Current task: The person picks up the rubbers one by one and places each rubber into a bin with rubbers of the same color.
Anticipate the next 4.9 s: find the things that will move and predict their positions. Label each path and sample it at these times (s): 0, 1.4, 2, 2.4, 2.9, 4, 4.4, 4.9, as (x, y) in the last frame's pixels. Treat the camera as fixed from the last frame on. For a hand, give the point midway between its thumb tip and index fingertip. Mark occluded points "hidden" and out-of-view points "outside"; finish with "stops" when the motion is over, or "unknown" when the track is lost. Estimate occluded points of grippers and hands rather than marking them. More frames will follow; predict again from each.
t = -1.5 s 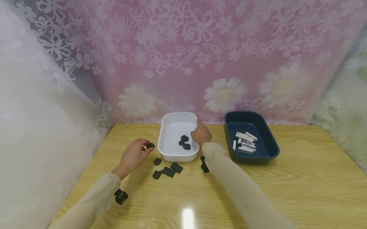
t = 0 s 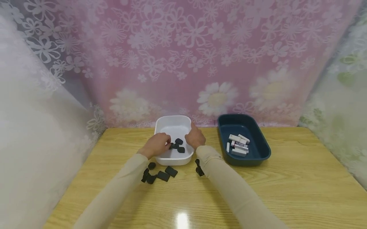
small black rubber: (152, 165) (151, 164) (151, 164) (142, 153) (157, 139) (173, 153) stops
left hand: (173, 144) (157, 163) (157, 164) (149, 153) (164, 139) (174, 142) (156, 147) (154, 167)

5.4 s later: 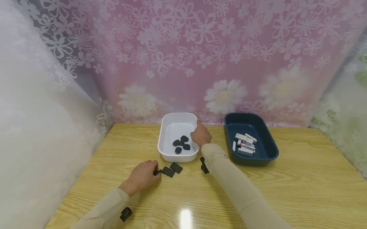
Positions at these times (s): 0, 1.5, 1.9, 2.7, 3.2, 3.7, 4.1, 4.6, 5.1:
small black rubber: (157, 172) (176, 140) (179, 147) stops
left hand: (162, 173) (183, 142) (184, 149) (176, 145) (175, 163) (176, 172) (175, 172) (174, 175) (174, 168)

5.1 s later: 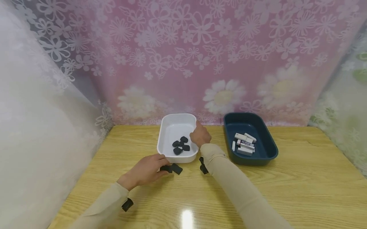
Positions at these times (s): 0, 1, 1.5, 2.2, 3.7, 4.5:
rectangular black rubber: (166, 169) (176, 132) (176, 138) stops
rectangular black rubber: (177, 169) (177, 169) (177, 169) (177, 169) hidden (170, 173)
left hand: (173, 169) (182, 134) (181, 136) (176, 146) (177, 176) (174, 174)

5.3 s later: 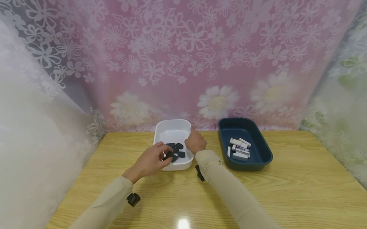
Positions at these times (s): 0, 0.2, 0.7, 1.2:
rectangular black rubber: (169, 155) (169, 148) (171, 140) (173, 143)
left hand: (176, 156) (177, 148) (178, 140) (177, 145)

